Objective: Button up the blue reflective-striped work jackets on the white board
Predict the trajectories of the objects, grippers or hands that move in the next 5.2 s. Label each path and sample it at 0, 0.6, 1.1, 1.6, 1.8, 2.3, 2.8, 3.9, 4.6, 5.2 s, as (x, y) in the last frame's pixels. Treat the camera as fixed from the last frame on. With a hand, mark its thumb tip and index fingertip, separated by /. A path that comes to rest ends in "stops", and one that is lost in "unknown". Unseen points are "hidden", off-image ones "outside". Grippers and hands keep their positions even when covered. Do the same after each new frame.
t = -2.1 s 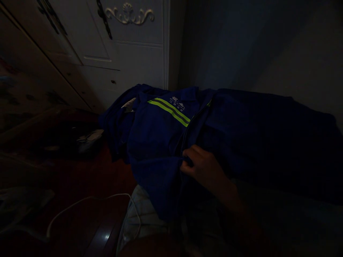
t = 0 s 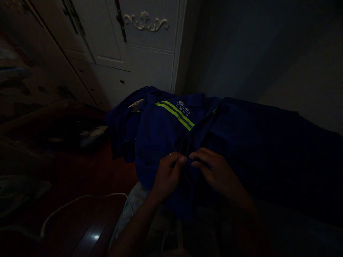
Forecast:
blue work jacket with reflective stripes: (188, 149) (188, 152) (189, 151) (189, 151) (190, 153) (191, 152) (192, 150) (196, 150) (195, 150) (193, 149)
left hand: (185, 157)/(187, 165) (189, 164)/(192, 168) (191, 169)/(193, 169) (194, 172)/(195, 169) (194, 174)/(187, 166) (178, 162)/(180, 143) (190, 144)/(192, 144) (193, 139)/(192, 134) (195, 136)/(193, 132) (191, 136)/(194, 132)
right hand: (193, 162)/(186, 160) (195, 164)/(194, 164) (196, 160)/(195, 166) (198, 161)/(197, 167) (198, 175)/(198, 175) (203, 178)/(203, 165) (190, 158)/(196, 141) (209, 140)/(210, 137) (203, 142)/(202, 136) (193, 142)/(190, 131)

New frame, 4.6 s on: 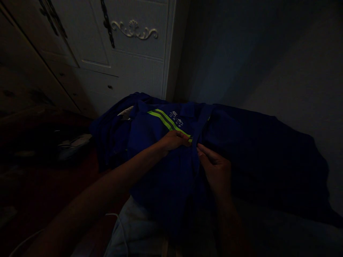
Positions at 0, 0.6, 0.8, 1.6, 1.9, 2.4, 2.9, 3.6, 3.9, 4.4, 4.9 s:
left hand: (190, 145)/(188, 140) (187, 145)/(189, 141) (190, 148)/(189, 139) (187, 151)/(187, 140) (187, 152)/(190, 145) (188, 154)/(194, 150) (187, 153)/(193, 151) (190, 155)/(193, 148) (193, 157)/(197, 147) (181, 162)/(194, 150) (194, 148)/(184, 142)
right hand: (199, 151)/(197, 145) (189, 151)/(186, 140) (189, 152)/(186, 139) (190, 153)/(187, 142) (191, 153)/(190, 143) (193, 154)/(192, 147) (194, 155)/(193, 146) (194, 154)/(193, 146) (196, 154)/(196, 147) (187, 138)/(193, 126) (200, 142)/(205, 131)

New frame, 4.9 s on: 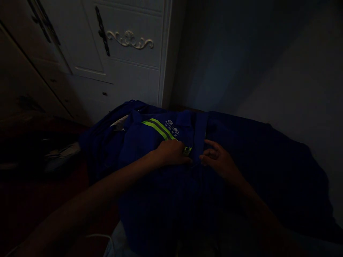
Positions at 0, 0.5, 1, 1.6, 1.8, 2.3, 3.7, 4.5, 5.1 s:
blue work jacket with reflective stripes: (190, 173) (191, 165) (192, 164) (191, 162) (190, 162) (186, 160) (184, 156) stops
left hand: (192, 161)/(182, 154) (185, 121)/(185, 122) (185, 144)/(195, 140) (190, 151)/(190, 149) (188, 151)/(190, 147) (189, 144)/(192, 143) (185, 148)/(188, 143) (185, 152)/(189, 145) (186, 151)/(190, 144)
right hand: (199, 156)/(203, 142) (201, 156)/(203, 141) (192, 144)/(201, 129) (198, 151)/(188, 143) (197, 150)/(189, 152) (187, 151)/(183, 151) (189, 150)/(184, 141) stops

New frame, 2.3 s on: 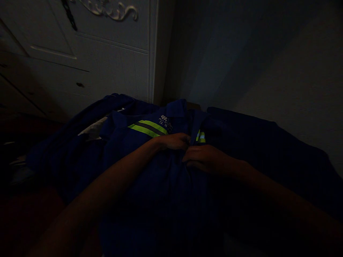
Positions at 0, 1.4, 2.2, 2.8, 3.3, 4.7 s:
left hand: (190, 152)/(193, 151) (186, 163)/(189, 153) (185, 166)/(190, 154) (187, 166)/(191, 154) (186, 166)/(191, 154) (183, 165)/(192, 156)
right hand: (188, 164)/(183, 164) (191, 163)/(184, 153) (192, 161)/(183, 152) (192, 163)/(182, 151) (191, 160)/(181, 153) (194, 162)/(184, 156)

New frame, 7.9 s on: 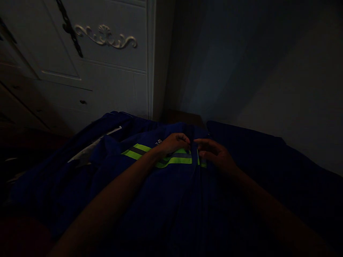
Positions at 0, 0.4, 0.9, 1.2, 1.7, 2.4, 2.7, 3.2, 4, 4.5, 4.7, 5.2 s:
left hand: (189, 147)/(189, 143) (189, 149)/(188, 147) (190, 149)/(191, 147) (182, 157)/(191, 150) (188, 157)/(186, 153) (190, 160)/(186, 155) (189, 159)/(186, 157) (189, 157)/(187, 157) (189, 167)/(186, 160) (187, 165)/(189, 153) (188, 165)/(189, 152) (187, 161)/(190, 153)
right hand: (198, 151)/(194, 143) (194, 161)/(189, 145) (192, 158)/(189, 151) (194, 157)/(190, 152) (201, 152)/(196, 152) (194, 157)/(191, 156) (194, 157)/(191, 156) (193, 158)/(189, 157) (192, 157)/(188, 157) (193, 156)/(192, 152) (193, 158)/(192, 155) (192, 158)/(191, 157)

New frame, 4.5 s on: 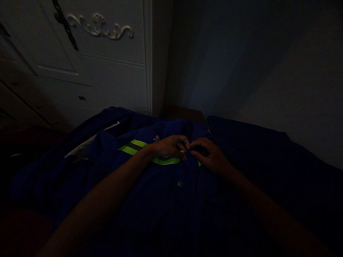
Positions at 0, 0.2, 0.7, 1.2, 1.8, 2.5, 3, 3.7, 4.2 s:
right hand: (191, 152)/(190, 147) (192, 153)/(190, 151) (190, 153)/(189, 152) (191, 153)/(189, 153) (191, 154)/(184, 152) (192, 154)/(187, 152) (192, 154)/(187, 151) (192, 160)/(184, 153) (192, 164)/(182, 156)

